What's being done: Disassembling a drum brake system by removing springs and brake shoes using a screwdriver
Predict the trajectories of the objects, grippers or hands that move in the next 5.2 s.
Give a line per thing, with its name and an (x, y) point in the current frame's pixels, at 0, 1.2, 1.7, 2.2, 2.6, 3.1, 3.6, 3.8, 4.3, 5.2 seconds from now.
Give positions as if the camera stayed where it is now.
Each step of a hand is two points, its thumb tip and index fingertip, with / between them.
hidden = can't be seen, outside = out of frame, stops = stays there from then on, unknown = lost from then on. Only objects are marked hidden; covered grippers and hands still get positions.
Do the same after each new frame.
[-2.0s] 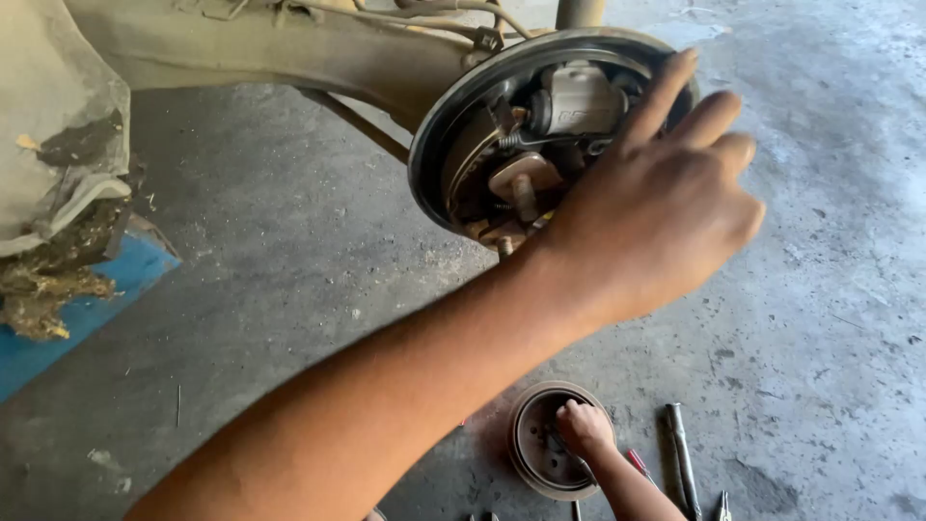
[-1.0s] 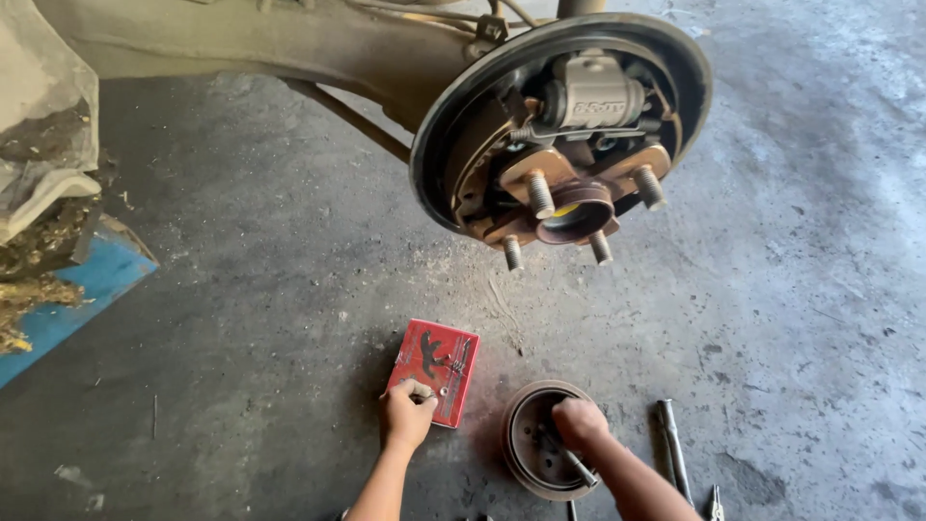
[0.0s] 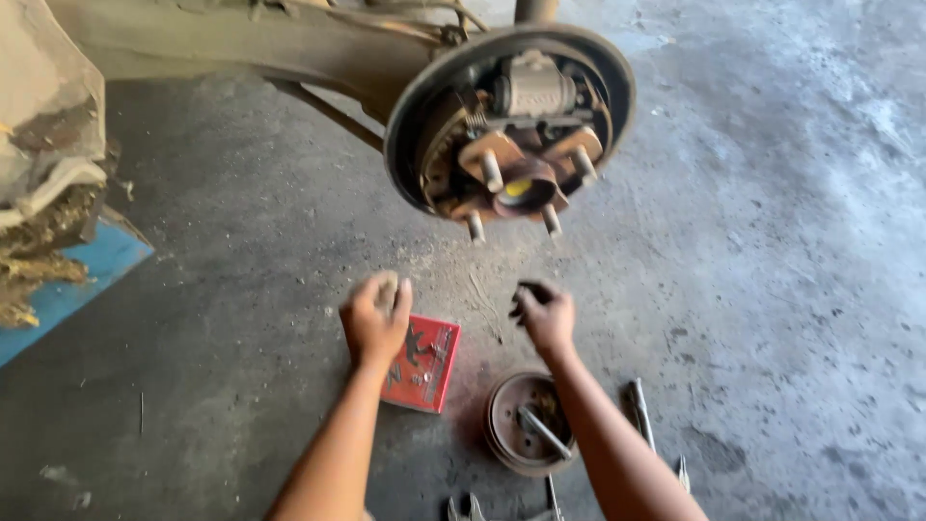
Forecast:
blue-handled screwdriver: (554, 502) (554, 502) (593, 487) (529, 270) (511, 275) (483, 275) (508, 250) (468, 266) (505, 230) (448, 288)
left hand: (406, 286)/(397, 287) (450, 218)/(407, 203) (442, 212)/(403, 185) (445, 205)/(406, 171) (437, 211)/(398, 162) (444, 213)/(375, 158) (441, 217)/(397, 155) (441, 221)/(395, 159) (442, 216)/(385, 154) (437, 217)/(414, 172)

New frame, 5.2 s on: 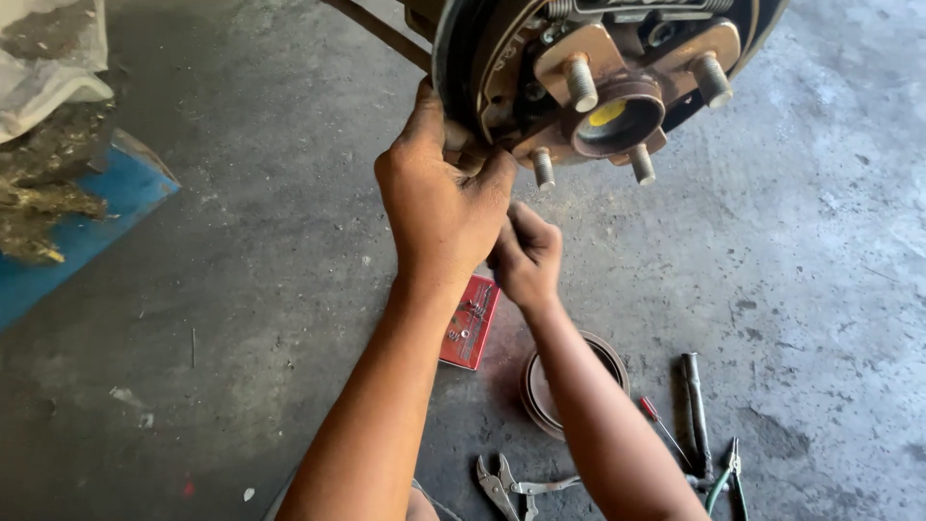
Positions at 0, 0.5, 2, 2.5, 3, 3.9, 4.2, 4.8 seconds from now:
blue-handled screwdriver: (499, 246) (577, 218) (635, 239) (590, 280) (567, 372) stops
curved brake shoe: (495, 58) (480, 108) (503, 111) (507, 65) (514, 65) (516, 58) (516, 64) (510, 67)
left hand: (495, 158)/(469, 97) (504, 162)/(466, 89) (542, 162)/(450, 96) (533, 155)/(449, 98) (536, 167)/(443, 111) (539, 151)/(470, 112) (543, 146)/(480, 116) (537, 148)/(482, 123)
right hand: (496, 214)/(507, 246) (560, 204)/(565, 222) (615, 238)/(644, 271) (577, 262)/(571, 272) (556, 307)/(564, 305) (627, 132)/(620, 155) (629, 142)/(624, 161) (621, 145)/(619, 151)

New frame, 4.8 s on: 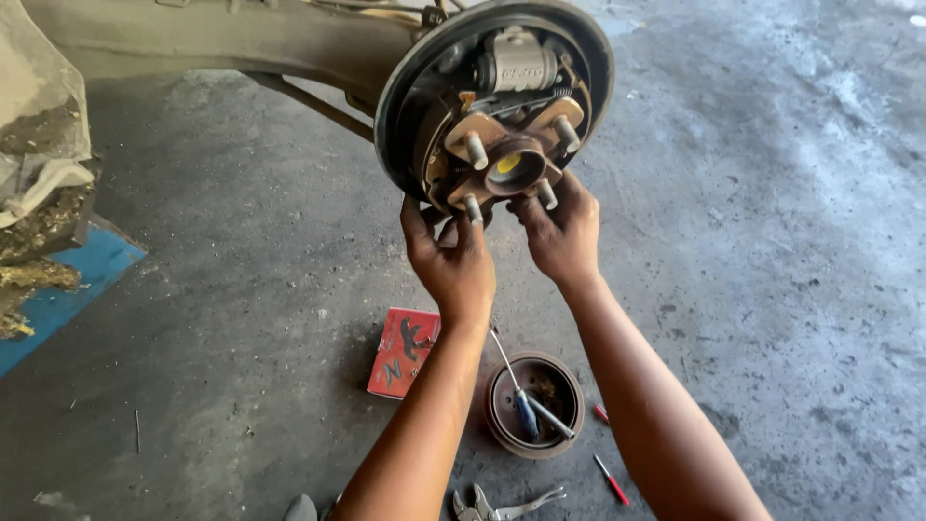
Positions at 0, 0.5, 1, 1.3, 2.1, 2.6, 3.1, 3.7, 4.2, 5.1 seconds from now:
left hand: (462, 195)/(416, 180) (379, 190)/(367, 165) (587, 162)/(641, 23) (624, 153)/(621, 46) (606, 78)/(609, 50) (613, 74)/(605, 59) (343, 32)/(351, 26) (362, 93)/(347, 155) (387, 139)/(392, 168) (391, 157)/(402, 140)
right hand: (525, 187)/(525, 192) (583, 159)/(597, 150) (590, 163)/(581, 120) (574, 135)/(546, 88) (559, 187)/(550, 172) (556, 126)/(551, 122) (597, 105)/(602, 91) (555, 129)/(579, 81) (528, 217)/(533, 239) (455, 316)/(455, 308)

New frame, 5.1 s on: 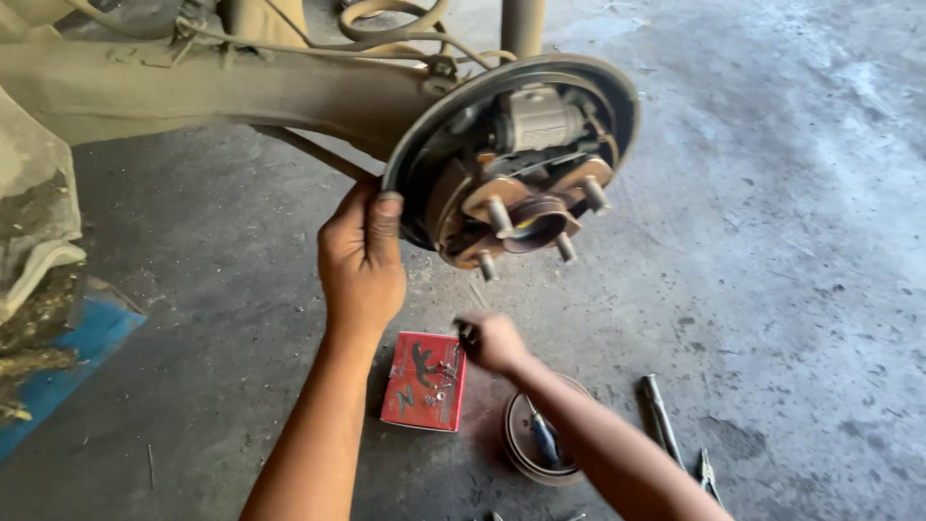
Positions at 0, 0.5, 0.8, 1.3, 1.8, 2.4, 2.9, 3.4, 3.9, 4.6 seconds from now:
short dark spring: hidden hidden hidden hidden hidden hidden hidden (504, 259) (500, 262) (508, 322)
left hand: (387, 196)/(397, 175) (484, 257)/(439, 231) (482, 240)/(457, 224) (478, 237)/(451, 224) (470, 239)/(435, 215) (489, 237)/(469, 215) (489, 250)/(471, 233) (477, 249)/(461, 221) (444, 255)/(428, 238) (443, 247)/(431, 252)
right hand: (460, 336)/(460, 328) (597, 199)/(609, 168) (580, 192)/(600, 190) (587, 189)/(604, 204) (515, 223)/(515, 248) (513, 233)/(514, 260) (512, 231)/(507, 249) (520, 245)/(509, 261) (519, 234)/(510, 236) (500, 317)/(497, 321)

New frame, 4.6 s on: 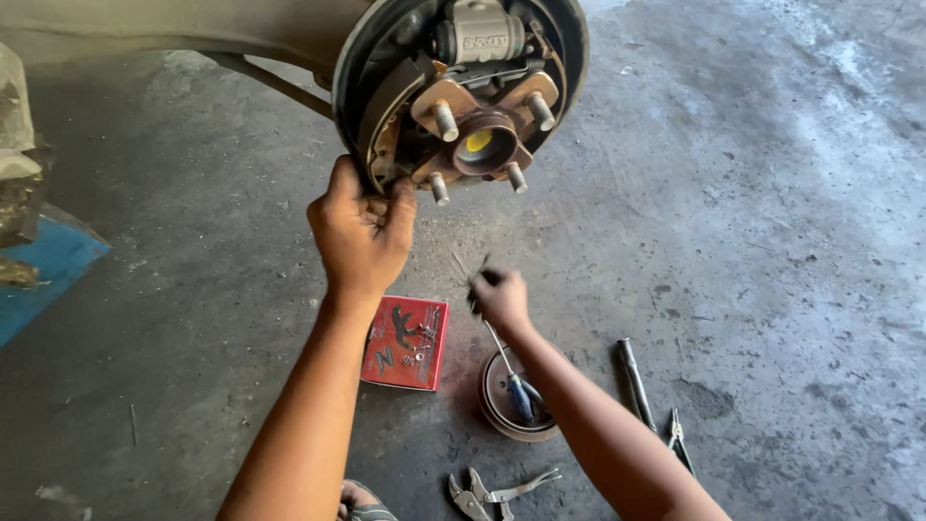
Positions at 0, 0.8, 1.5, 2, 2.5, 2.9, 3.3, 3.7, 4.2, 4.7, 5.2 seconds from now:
curved brake shoe: (385, 110) (390, 114) (384, 110) (393, 116) (385, 121) (378, 116) (383, 115) (377, 108) (398, 95) (389, 101) (382, 111)
curved brake shoe: (558, 81) (558, 81) (554, 73) (556, 79) (556, 81) (547, 74) (549, 73) (551, 75) (549, 54) (553, 69) (550, 71)
short dark spring: (479, 282) (424, 349) hidden hidden hidden hidden hidden hidden hidden hidden hidden
left hand: (395, 182)/(383, 185) (395, 185)/(382, 184) (384, 165)/(383, 186) (389, 169)/(389, 185) (381, 178)/(388, 192) (385, 171)/(366, 170) (391, 147)/(360, 136) (388, 129)/(357, 111) (410, 124)/(383, 75) (400, 122)/(373, 89) (389, 173)/(354, 161)
right hand: (471, 277)/(469, 281) (418, 349)/(421, 349) (544, 115)/(557, 108) (552, 129)/(556, 129) (550, 137)/(555, 142) (546, 122)/(551, 116) (549, 126)/(556, 140) (539, 120)/(558, 141) (543, 108)/(549, 43) (540, 113)/(561, 77) (517, 147)/(547, 147)

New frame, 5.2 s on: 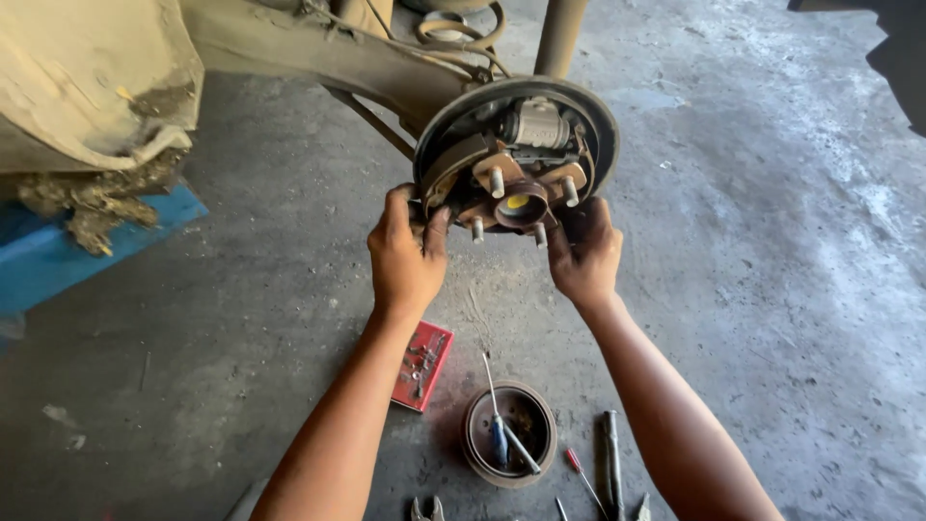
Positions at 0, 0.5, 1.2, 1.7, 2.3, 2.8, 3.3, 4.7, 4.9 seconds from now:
left hand: (442, 209)/(418, 193) (436, 205)/(415, 194) (435, 209)/(421, 195) (460, 171)/(438, 142) (449, 165)/(443, 149) (449, 163)/(446, 138) (446, 171)/(426, 156) (460, 155)/(442, 157) (459, 158)/(441, 159)
right hand: (549, 213)/(573, 219) (559, 212)/(574, 221) (548, 217)/(570, 209) (538, 220)/(563, 209) (529, 223)/(558, 217) (529, 226)/(553, 209) (536, 234)/(551, 225) (543, 231)/(560, 211) (545, 234)/(561, 212)

